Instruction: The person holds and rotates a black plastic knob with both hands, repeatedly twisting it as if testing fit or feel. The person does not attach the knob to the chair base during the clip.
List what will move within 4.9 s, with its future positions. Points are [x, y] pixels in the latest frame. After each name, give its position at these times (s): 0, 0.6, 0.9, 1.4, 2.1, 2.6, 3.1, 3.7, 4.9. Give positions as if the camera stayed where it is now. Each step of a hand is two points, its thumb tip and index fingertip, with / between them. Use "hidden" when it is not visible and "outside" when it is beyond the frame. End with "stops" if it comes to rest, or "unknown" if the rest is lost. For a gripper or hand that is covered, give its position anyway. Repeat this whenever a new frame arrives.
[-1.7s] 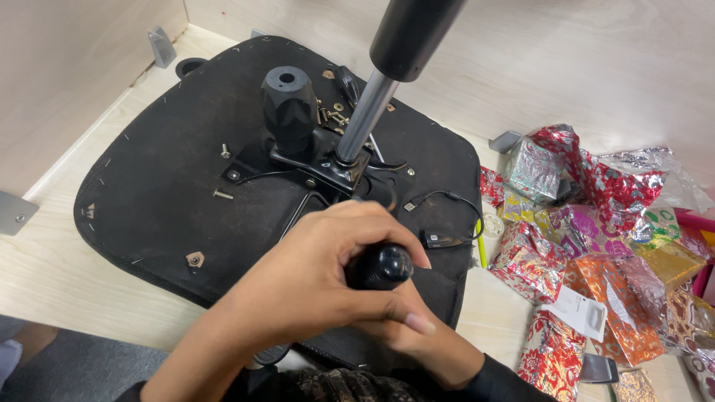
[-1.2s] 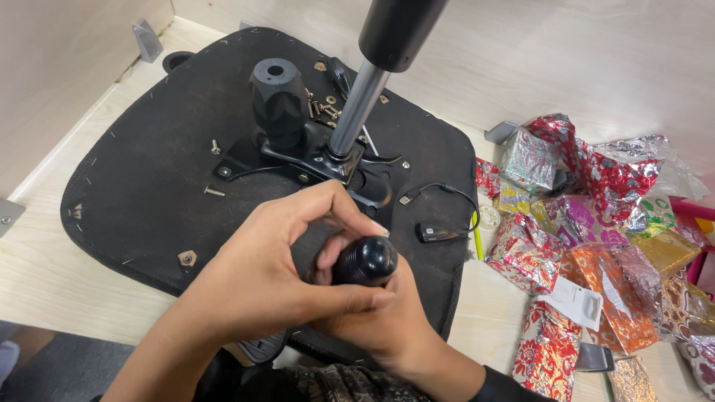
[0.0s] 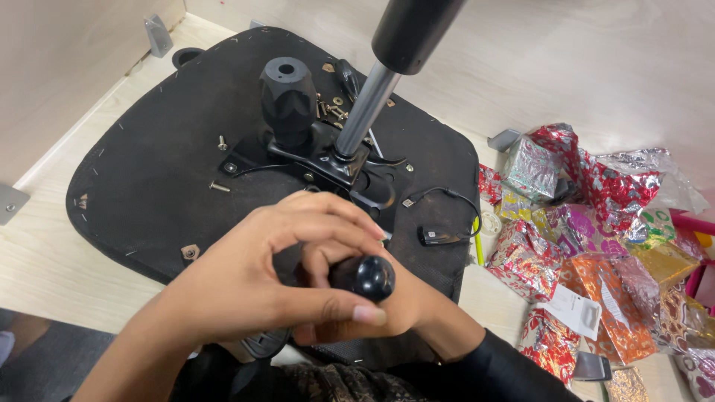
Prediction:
screwdriver with black knob-shaped handle: [362, 278] [341, 245] [346, 279] [323, 232] [324, 252] [334, 244] [329, 242] [353, 277] [349, 271]
left hand: [368, 322]/[377, 263] [365, 282]/[328, 234] [361, 336]/[376, 276] [348, 263]/[302, 231] [332, 304]/[351, 243] [360, 289]/[348, 232] [363, 279]/[326, 236] [358, 314]/[369, 255] [351, 317]/[377, 267]
right hand: [311, 338]/[334, 301] [295, 276]/[313, 262] [302, 310]/[312, 293] [290, 275]/[300, 235] [299, 303]/[285, 254] [318, 300]/[307, 255] [309, 296]/[313, 257] [313, 323]/[310, 264] [312, 323]/[312, 265]

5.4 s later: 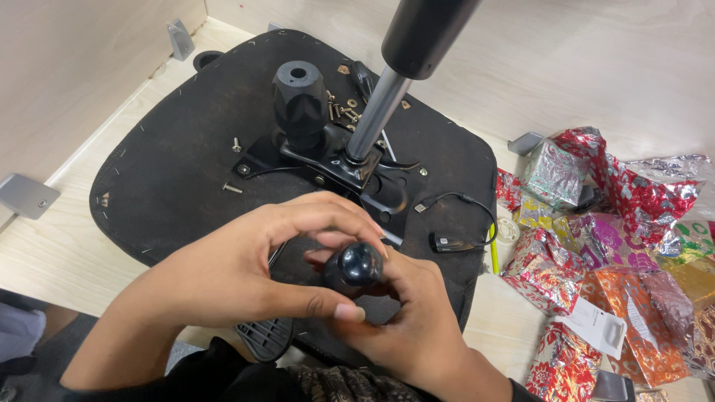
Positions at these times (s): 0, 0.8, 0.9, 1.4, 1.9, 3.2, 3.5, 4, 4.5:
screwdriver with black knob-shaped handle: [352, 268] [370, 265] [379, 266] [362, 265] [370, 260] [357, 297] [351, 273] [287, 223] [244, 192]
left hand: [352, 319]/[377, 256] [394, 308]/[379, 247] [386, 313]/[392, 245] [389, 313]/[371, 249] [362, 300]/[381, 241] [361, 343]/[379, 294] [373, 325]/[366, 267] [319, 207]/[313, 188] [265, 167]/[253, 157]
right hand: [327, 313]/[328, 248] [342, 300]/[348, 260] [341, 305]/[343, 268] [333, 320]/[330, 275] [347, 310]/[332, 265] [325, 343]/[317, 272] [330, 315]/[329, 265] [340, 312]/[340, 269] [308, 316]/[302, 292]

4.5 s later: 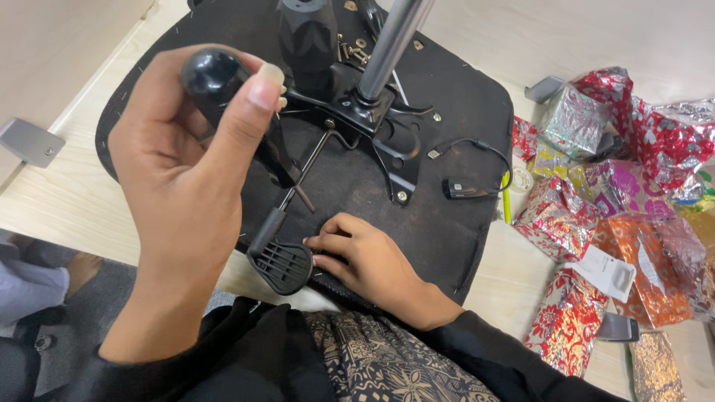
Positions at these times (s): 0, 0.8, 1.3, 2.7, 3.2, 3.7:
screwdriver with black knob-shaped handle: [244, 117] [255, 148] [276, 171] [334, 204] [350, 227] [333, 202]
left hand: [265, 88]/[252, 77] [274, 119]/[275, 102] [291, 140]/[311, 134] [334, 163]/[356, 198] [391, 159]/[359, 248] [342, 140]/[360, 208]
right hand: [316, 267]/[309, 243] [323, 261]/[306, 250] [315, 251]/[309, 226] [310, 263]/[308, 253] [316, 270]/[312, 259] [310, 277]/[305, 245]

